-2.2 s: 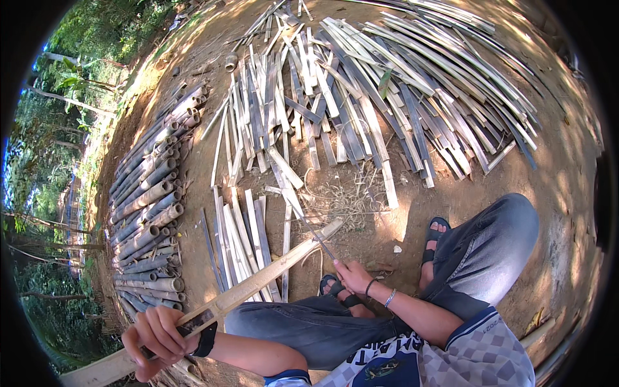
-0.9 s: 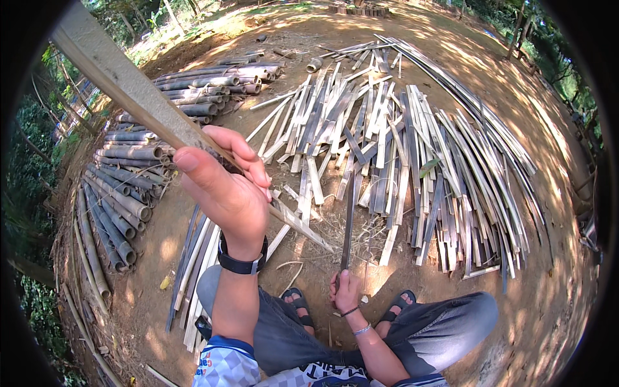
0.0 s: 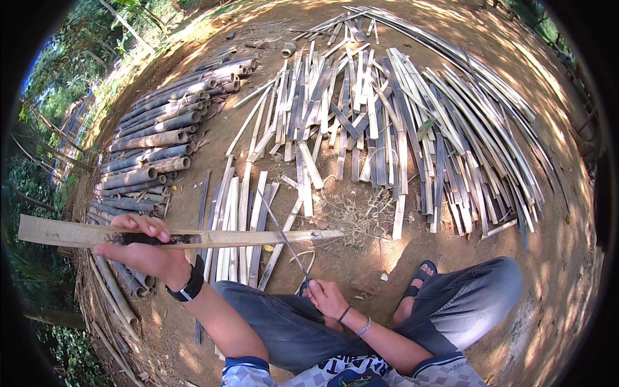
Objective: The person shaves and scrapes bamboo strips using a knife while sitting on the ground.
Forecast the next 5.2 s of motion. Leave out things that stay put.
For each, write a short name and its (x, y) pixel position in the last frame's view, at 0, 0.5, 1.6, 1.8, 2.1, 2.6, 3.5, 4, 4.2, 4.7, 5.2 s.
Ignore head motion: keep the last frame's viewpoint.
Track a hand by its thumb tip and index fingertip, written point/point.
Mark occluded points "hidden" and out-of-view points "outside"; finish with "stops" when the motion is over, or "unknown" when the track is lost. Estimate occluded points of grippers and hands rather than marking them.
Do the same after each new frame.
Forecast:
bamboo strip with dark patch: (198, 238) (204, 239) (210, 240) (204, 240) (202, 237) (154, 231) (240, 56) (348, 35) (378, 28) (406, 43) (409, 44)
long dark knife: (286, 241) (298, 240) (320, 242) (336, 247) (309, 235) (320, 229) (401, 108) (407, 139) (409, 158) (411, 175) (412, 182)
left hand: (91, 253)/(129, 223) (89, 255)/(128, 224) (91, 249)/(121, 228) (92, 247)/(120, 228) (91, 232)/(115, 223) (120, 211)/(124, 194) (297, 108)/(291, 95) (380, 53)/(399, 49) (407, 53)/(425, 50) (442, 79)/(457, 74) (451, 83)/(469, 80)
right hand: (313, 280)/(314, 296) (316, 275)/(317, 290) (329, 267)/(328, 284) (334, 267)/(332, 285) (322, 267)/(323, 284) (331, 261)/(330, 279) (421, 218)/(424, 216) (388, 224)/(392, 210) stops

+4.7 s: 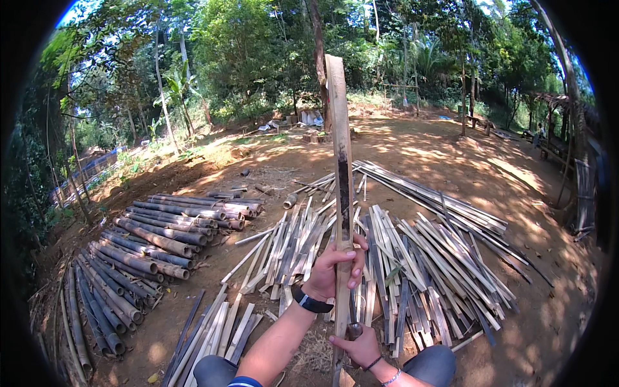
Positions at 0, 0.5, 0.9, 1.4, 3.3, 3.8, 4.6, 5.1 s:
bamboo strip with dark patch: (344, 227) (345, 228) (341, 232) (329, 242) (353, 334) (356, 325) stops
long dark knife: (353, 308) (354, 312) (355, 309) (345, 324) (395, 278) (339, 360) (339, 351) (348, 342)
left hand: (350, 251)/(362, 245) (346, 255)/(366, 248) (296, 210)/(318, 201) (304, 91)/(294, 97) (314, 373)/(320, 376) (326, 372)/(326, 378) (318, 376)/(319, 384) (316, 375)/(316, 383)
right hand: (331, 339)/(341, 334) (332, 339)/(344, 333) (332, 338)/(350, 335) (326, 345)/(344, 337) (379, 323)/(384, 327) outside (360, 376)/(370, 382) (375, 357)/(388, 362)

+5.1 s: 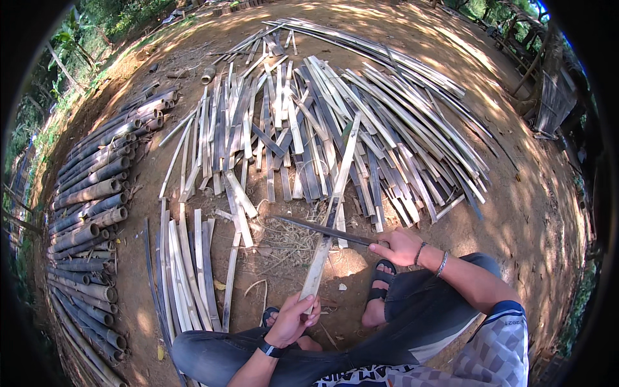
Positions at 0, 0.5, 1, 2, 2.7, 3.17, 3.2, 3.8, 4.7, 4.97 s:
long dark knife: (329, 231) (325, 233) (325, 220) (343, 203) (331, 216) (322, 238) (323, 237) (330, 223) (334, 217) (333, 215)
right hand: (371, 247)/(384, 249) (370, 250)/(380, 255) (365, 241)/(377, 247) (371, 229)/(383, 238) (365, 237)/(382, 246) (364, 249)/(376, 254) (364, 250)/(376, 253) (368, 239)/(381, 246) (367, 232)/(383, 243) (366, 234)/(384, 242)

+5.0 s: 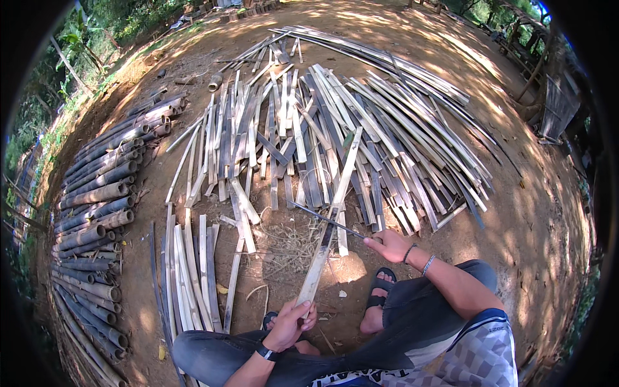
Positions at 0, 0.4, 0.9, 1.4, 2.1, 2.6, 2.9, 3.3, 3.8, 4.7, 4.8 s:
long dark knife: (333, 223) (308, 265) (312, 252) (325, 227) (319, 235) (311, 254) (322, 229) (323, 233) (328, 220) (337, 213) (347, 207)
right hand: (365, 241)/(382, 250) (354, 280)/(368, 277) (354, 273)/(368, 272) (358, 256)/(373, 264) (357, 262)/(371, 266) (357, 270)/(370, 270) (358, 257)/(369, 263) (362, 252)/(377, 257) (362, 243)/(378, 252) (368, 238)/(382, 249) (369, 234)/(382, 247)

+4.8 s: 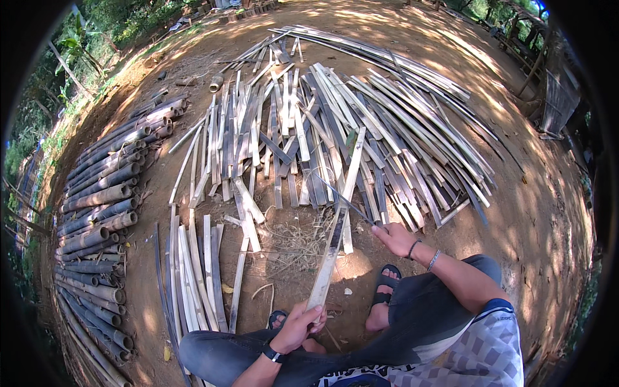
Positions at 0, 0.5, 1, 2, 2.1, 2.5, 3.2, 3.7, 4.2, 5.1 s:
bamboo strip with dark patch: (341, 218) (339, 218) (339, 219) (345, 219) (346, 219) (323, 211) (325, 212) (341, 225) (347, 223) (347, 220)
long dark knife: (351, 205) (337, 220) (330, 238) (341, 214) (337, 222) (371, 176) (330, 187) (347, 187) (290, 264) (284, 268)
left hand: (319, 307)/(320, 316) (315, 303)/(316, 314) (320, 306)/(311, 308) (326, 310)/(317, 311) (328, 313)/(319, 314) (293, 288)/(295, 300) (295, 291)/(296, 302) (318, 309)/(310, 309) (324, 312)/(319, 312) (325, 313)/(318, 313)
right hand: (373, 231)/(386, 244) (369, 239)/(386, 251) (372, 257)/(389, 255) (374, 236)/(392, 241) (374, 241)/(394, 240) (396, 206)/(404, 225) (372, 245)/(382, 231) (371, 246)/(380, 238) (342, 287)/(341, 272) (338, 290)/(337, 277)

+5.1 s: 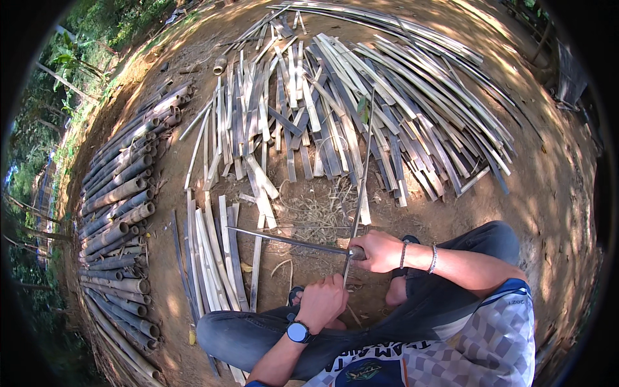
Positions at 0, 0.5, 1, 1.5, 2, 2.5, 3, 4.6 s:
bamboo strip with dark patch: (362, 190) (359, 193) (352, 191) (342, 182) stops
long dark knife: (298, 243) (310, 191) (390, 135) (335, 223) (391, 202) (391, 215) (395, 199) (422, 158)
left hand: (341, 289)/(335, 289) (341, 287)/(332, 287) (339, 277)/(339, 283) (320, 268)/(321, 272) (317, 266)/(319, 269) (317, 267)/(318, 273) (317, 267)/(318, 275) (320, 277)/(321, 285)
right hand: (354, 264)/(353, 250) (356, 237)/(361, 232) (398, 178)/(408, 169) (391, 232)/(413, 222) (439, 213)/(459, 207) (442, 228)/(460, 217) (439, 218)/(458, 209) (456, 185)/(479, 188)

